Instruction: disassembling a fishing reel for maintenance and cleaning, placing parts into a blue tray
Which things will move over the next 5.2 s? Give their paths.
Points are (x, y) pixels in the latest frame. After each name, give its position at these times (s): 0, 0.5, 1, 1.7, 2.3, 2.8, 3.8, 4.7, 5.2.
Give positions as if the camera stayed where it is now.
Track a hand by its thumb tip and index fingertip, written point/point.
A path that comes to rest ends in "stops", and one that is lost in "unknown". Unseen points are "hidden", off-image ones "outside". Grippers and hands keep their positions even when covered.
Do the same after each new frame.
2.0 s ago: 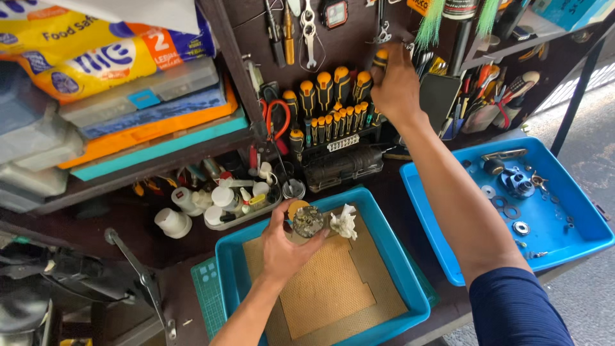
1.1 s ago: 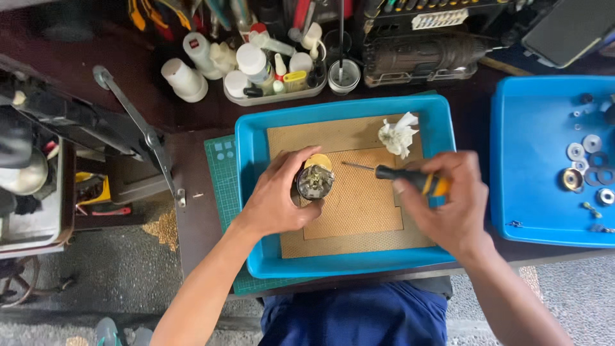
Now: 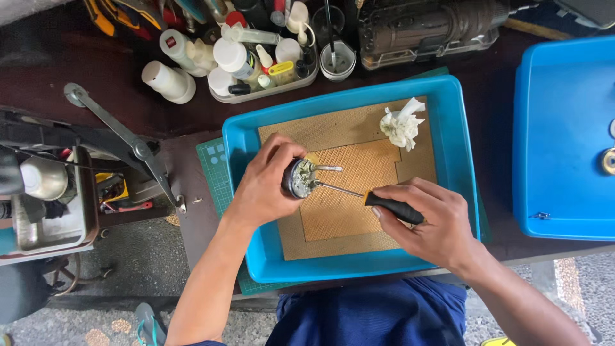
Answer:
black and yellow screwdriver: (375, 200) (371, 199) (369, 199) (369, 200) (360, 200) (366, 192) (363, 178) (362, 178) (358, 178)
left hand: (302, 184)/(306, 156) (295, 184)/(311, 160) (295, 185)/(310, 161) (292, 186)/(311, 160) (295, 186)/(307, 162) (306, 187)/(302, 161) (317, 180)/(299, 152) (305, 181)/(298, 151) (301, 181)/(298, 151)
right hand: (381, 204)/(376, 194) (378, 203)/(371, 194) (378, 204)/(370, 195) (375, 205)/(369, 196) (364, 206)/(364, 198) (380, 202)/(373, 190) (390, 171)/(391, 168) (388, 164)/(388, 154) (381, 167)/(385, 150)

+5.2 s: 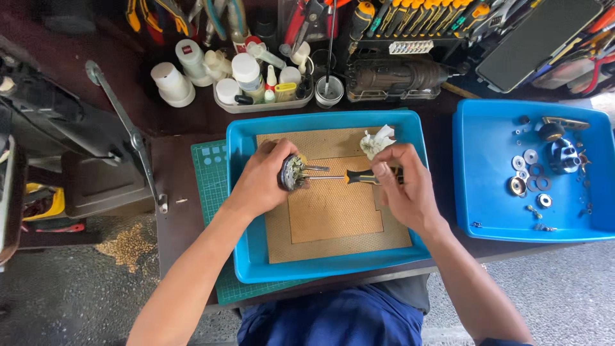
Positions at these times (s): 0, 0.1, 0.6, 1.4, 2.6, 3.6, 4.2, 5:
black and yellow screwdriver: (356, 177) (356, 174) (353, 177) (353, 179) (352, 175) (346, 190) (345, 190) (341, 201)
right hand: (377, 167)/(378, 156) (376, 170)/(380, 159) (381, 166)/(377, 158) (382, 168)/(377, 163) (367, 183)/(374, 165) (356, 188)/(367, 183) (355, 189)/(368, 186) (346, 207)/(341, 206)

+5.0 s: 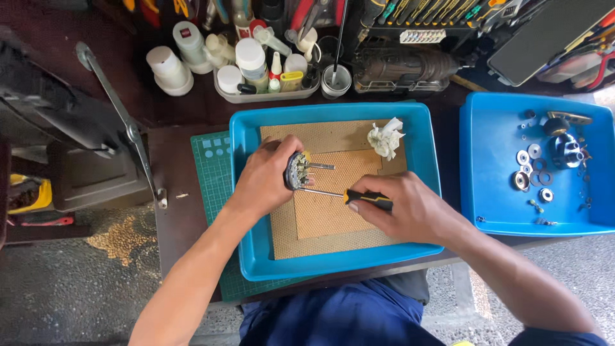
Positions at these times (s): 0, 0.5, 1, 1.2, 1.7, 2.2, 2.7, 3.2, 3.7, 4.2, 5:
fishing reel body: (298, 170) (300, 170) (297, 160) (295, 160) (294, 161) (294, 161) (295, 161) (295, 157) (295, 158) stops
black and yellow screwdriver: (353, 196) (353, 196) (355, 166) (353, 167) (355, 173) (357, 170) (360, 175) stops
left hand: (294, 178)/(306, 154) (292, 179)/(302, 155) (292, 170)/(294, 146) (295, 169)/(293, 146) (295, 171)/(293, 147) (314, 173)/(291, 150) (303, 170)/(298, 146) (297, 166)/(296, 144) (294, 166)/(296, 144) (308, 170)/(294, 147) (301, 169)/(296, 147)
right hand: (358, 203)/(353, 202) (359, 201)/(357, 199) (365, 175)/(372, 160) (377, 155)/(367, 144) (373, 173)/(373, 150) (388, 183)/(379, 163) (379, 171)/(376, 155) (371, 186)/(383, 155) (382, 173)/(383, 157) (383, 168)/(382, 155) (376, 181)/(381, 163)

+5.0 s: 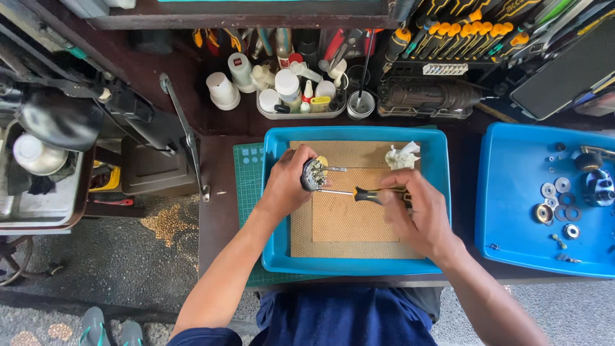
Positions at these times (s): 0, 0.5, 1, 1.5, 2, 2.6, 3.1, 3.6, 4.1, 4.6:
black and yellow screwdriver: (365, 194) (366, 186) (365, 186) (367, 192) (371, 169) (371, 169) (372, 169) (372, 174) stops
right hand: (376, 198)/(383, 183) (385, 196)/(388, 184) (379, 190)/(385, 180) (386, 190)/(381, 182) (385, 169)/(387, 169) (390, 168)/(391, 167) (392, 171)/(392, 169) (385, 177)/(385, 167) (383, 185)/(379, 171) (375, 180)/(376, 174)

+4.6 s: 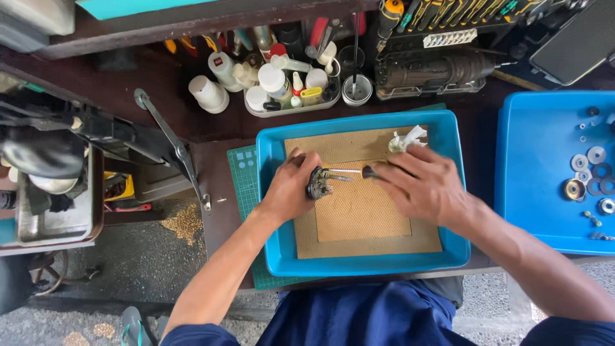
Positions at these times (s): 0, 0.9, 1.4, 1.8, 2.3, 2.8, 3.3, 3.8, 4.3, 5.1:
left hand: (316, 186)/(320, 168) (335, 183)/(319, 162) (336, 187)/(316, 167) (335, 188)/(316, 165) (337, 190)/(318, 166) stops
right hand: (374, 177)/(375, 170) (383, 170)/(396, 148) (393, 159)/(392, 148) (395, 166)/(392, 155) (390, 172)/(395, 153) (397, 178)/(400, 162) (395, 182)/(397, 167) (396, 185)/(396, 166) (393, 176)/(394, 167) (395, 173)/(394, 159)

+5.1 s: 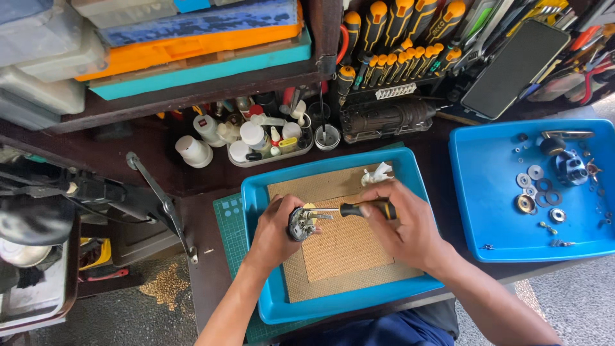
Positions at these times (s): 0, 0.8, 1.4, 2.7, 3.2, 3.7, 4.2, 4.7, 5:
black and yellow screwdriver: (350, 210) (350, 205) (350, 208) (343, 216) (342, 224) (340, 222) (341, 215) stops
left hand: (322, 233)/(303, 213) (322, 233)/(304, 213) (320, 236)/(303, 214) (317, 234)/(302, 211) (307, 226)/(302, 211) (301, 226)/(300, 209) stops
right hand: (368, 207)/(365, 195) (363, 215)/(366, 194) (363, 212)/(365, 192) (358, 217)/(360, 209) (358, 229)/(352, 216) (352, 229)/(349, 216) (345, 231)/(348, 206) (357, 211)/(349, 195) (352, 222)/(352, 196)

